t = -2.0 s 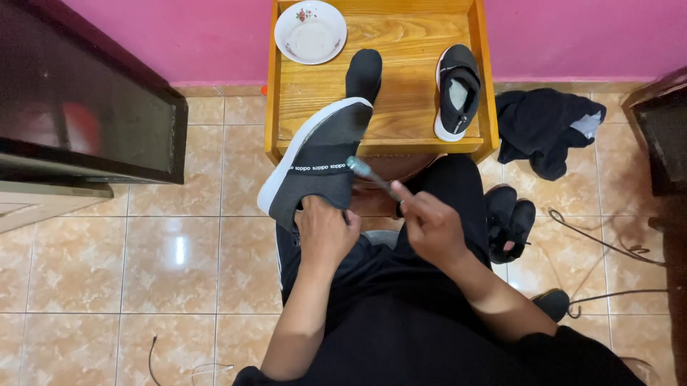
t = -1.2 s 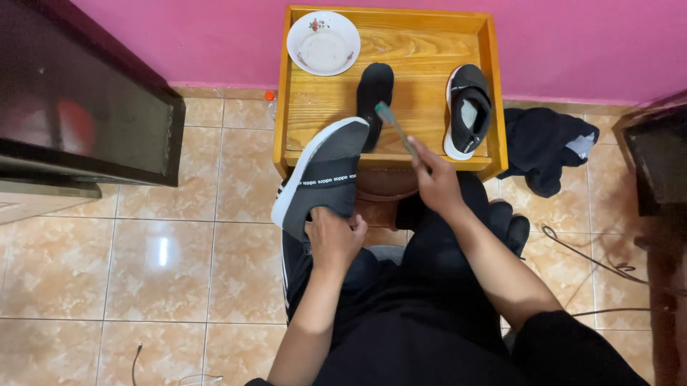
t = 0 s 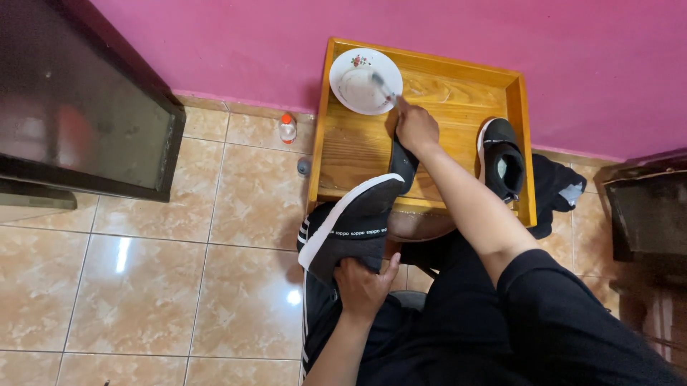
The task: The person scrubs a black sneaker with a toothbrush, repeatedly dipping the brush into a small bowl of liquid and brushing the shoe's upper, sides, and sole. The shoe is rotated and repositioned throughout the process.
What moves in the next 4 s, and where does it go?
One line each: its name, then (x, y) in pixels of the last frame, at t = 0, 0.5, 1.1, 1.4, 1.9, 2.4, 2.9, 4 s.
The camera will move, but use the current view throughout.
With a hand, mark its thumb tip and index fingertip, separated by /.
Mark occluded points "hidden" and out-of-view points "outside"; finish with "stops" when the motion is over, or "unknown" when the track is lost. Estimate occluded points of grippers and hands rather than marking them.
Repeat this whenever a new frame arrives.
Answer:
black sneaker with white sole: (350, 226) (348, 217) (371, 216) (382, 232) (399, 238) (394, 238) (391, 237) (386, 242)
toothbrush with teal head: (391, 94) (396, 101) (425, 253) (447, 268) (452, 285) (443, 286) (441, 288) (428, 293)
left hand: (398, 255)/(365, 254) (402, 250)/(360, 244) (419, 260)/(379, 245) (428, 278)/(392, 266) (446, 288)/(402, 265) (441, 290)/(403, 274) (428, 289)/(395, 275) (416, 286)/(404, 285)
right hand: (401, 115)/(396, 97) (407, 122)/(402, 110) (448, 278)/(441, 283) (470, 300)/(459, 288) (479, 313)/(476, 317) (476, 307)/(464, 292) (474, 311)/(462, 297) (467, 317)/(448, 300)

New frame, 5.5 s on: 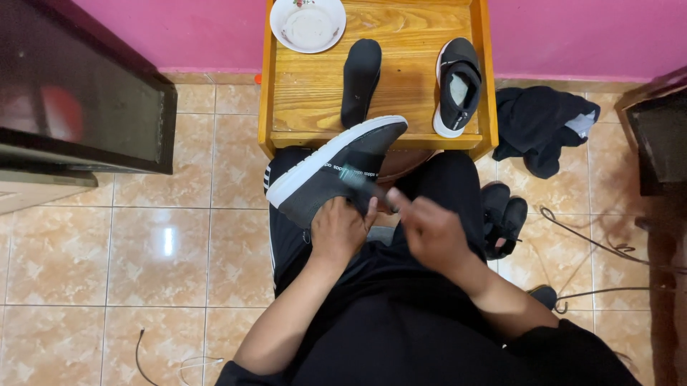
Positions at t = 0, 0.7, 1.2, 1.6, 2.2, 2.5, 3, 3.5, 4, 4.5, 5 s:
black sneaker with white sole: (334, 170) (327, 180) (328, 180) (321, 176) (329, 176) (328, 176) (317, 171) (288, 186) (273, 185) (285, 177) (310, 183)
toothbrush with teal head: (371, 189) (358, 209) (378, 190) (366, 179) (357, 189) (392, 138) (406, 91) (334, 39) (332, 32) (333, 26) (345, 55)
left hand: (378, 202)/(346, 197) (361, 215)/(341, 221) (360, 216)/(340, 223) (358, 208)/(340, 216) (365, 207)/(346, 216) (362, 208)/(343, 215) (335, 189)/(324, 197) (313, 194)/(297, 213) (303, 197)/(287, 213) (300, 190)/(280, 206) (287, 199)/(281, 163)
right hand: (402, 214)/(392, 217) (395, 224)/(378, 212) (409, 210)/(393, 194) (397, 202)/(383, 185) (384, 211)/(391, 228) (411, 169)/(406, 173) (412, 120)/(411, 96) (350, 51)/(340, 45) (351, 49)/(337, 36) (352, 53)/(340, 31) (361, 82)/(353, 66)

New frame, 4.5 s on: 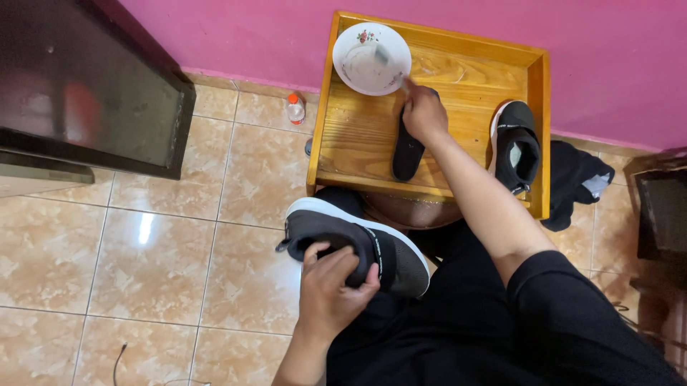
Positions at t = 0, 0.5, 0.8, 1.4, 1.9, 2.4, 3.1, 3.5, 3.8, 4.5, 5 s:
black sneaker with white sole: (357, 246) (370, 244) (366, 249) (393, 290) (392, 301) (395, 307) (401, 323) (404, 324) (411, 331) (398, 326) (401, 327)
toothbrush with teal head: (397, 70) (407, 103) (426, 175) (421, 291) (428, 279) (440, 291) (437, 305) (451, 283) (447, 293) (457, 285) (446, 295)
left hand: (372, 262)/(351, 280) (343, 259)/(340, 218) (352, 241)/(332, 194) (360, 246)/(369, 207) (359, 254)/(373, 221) (365, 261)/(381, 228) (381, 281)/(392, 234) (389, 284)/(398, 238) (405, 296)/(408, 241) (371, 290)/(387, 238) (378, 292)/(393, 241)
right hand: (412, 100)/(403, 75) (419, 133)/(413, 115) (441, 205)/(431, 181) (468, 301)/(446, 292) (470, 304)/(452, 292) (481, 313)/(462, 303) (474, 329)/(463, 324) (476, 323)/(463, 312) (480, 323)/(475, 328) (489, 314)/(474, 300) (480, 323)/(465, 313)

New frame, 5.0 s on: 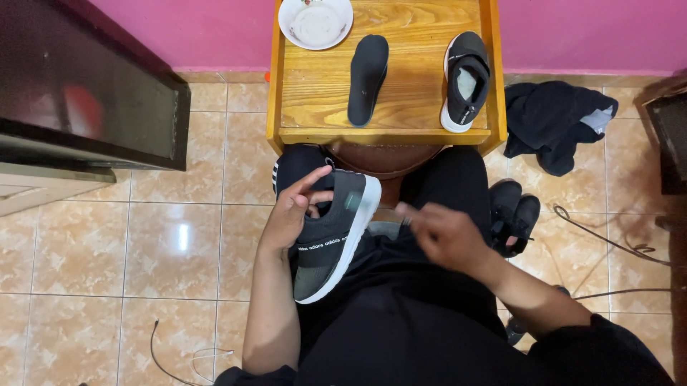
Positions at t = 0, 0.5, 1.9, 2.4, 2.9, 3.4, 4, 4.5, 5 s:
black sneaker with white sole: (334, 234) (334, 229) (337, 187) (331, 179) (335, 192) (338, 196) (340, 199) (343, 204) (345, 189)
toothbrush with teal head: (381, 207) (363, 226) (368, 172) (356, 187) (352, 170) (369, 157) (354, 188) (371, 166) (415, 95)
left hand: (296, 195)/(327, 164) (293, 195)/(319, 180) (332, 188)/(289, 149) (318, 181)/(274, 153) (326, 190)/(283, 156) (327, 193)/(276, 145) (331, 193)/(283, 146) (337, 198)/(292, 148) (326, 175)/(304, 151)
right hand: (415, 228)/(400, 221) (401, 240)/(385, 232) (401, 193)/(385, 184) (388, 213)/(370, 195) (387, 195)/(370, 177) (406, 184)/(386, 170) (398, 208)/(375, 195) (414, 188)/(389, 175) (426, 119)/(422, 101)

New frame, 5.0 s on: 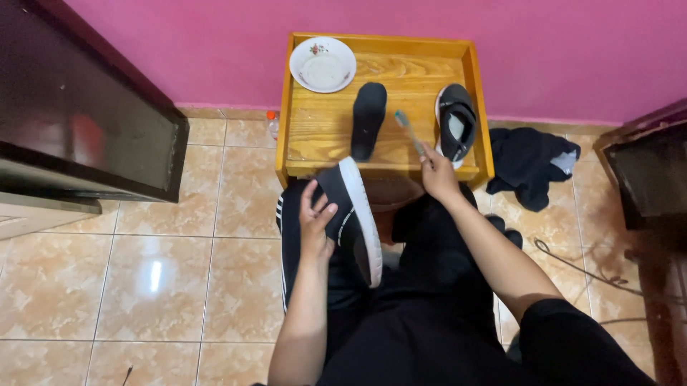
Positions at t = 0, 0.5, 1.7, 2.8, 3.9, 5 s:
black sneaker with white sole: (352, 220) (350, 213) (332, 203) (345, 235) (356, 236) (357, 245)
toothbrush with teal head: (413, 136) (347, 78) (345, 81) (381, 189) (373, 212) (388, 214)
left hand: (334, 206)/(312, 183) (338, 206)/(319, 187) (328, 207)/(300, 176) (338, 247)/(301, 177) (350, 256)/(309, 194) (345, 261)/(313, 194)
right hand: (424, 157)/(419, 142) (360, 92)/(355, 83) (359, 103)/(353, 92) (417, 213)/(398, 196) (417, 235)/(394, 216) (433, 220)/(416, 222)

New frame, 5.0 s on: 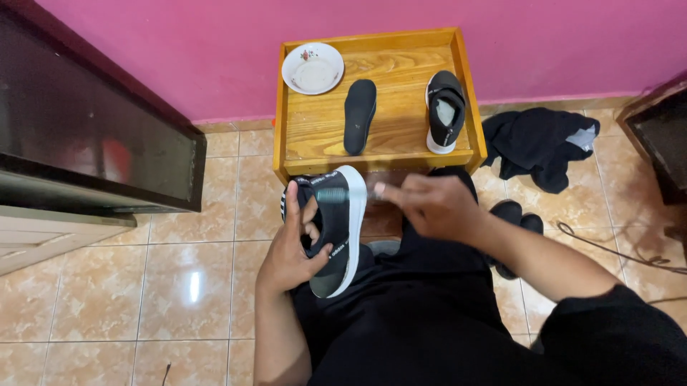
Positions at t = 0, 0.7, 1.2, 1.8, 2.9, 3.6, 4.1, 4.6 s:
black sneaker with white sole: (335, 228) (336, 232) (345, 202) (347, 200) (345, 195) (344, 193) (342, 195) (347, 222)
toothbrush with teal head: (354, 194) (368, 183) (363, 197) (360, 201) (373, 199) (379, 184) (368, 193) (365, 227)
left hand: (327, 245)/(289, 183) (330, 246)/(288, 183) (345, 228)/(293, 191) (348, 226)/(291, 205) (348, 226)/(320, 210) (348, 224)/(328, 205) (343, 224)/(315, 200) (339, 235)/(277, 186)
right hand: (395, 196)/(382, 200) (412, 195)/(391, 191) (386, 221)/(387, 236) (390, 228)/(380, 223) (396, 224)/(408, 249) (410, 214)/(397, 202) (392, 224)/(400, 240) (406, 229)/(394, 234)

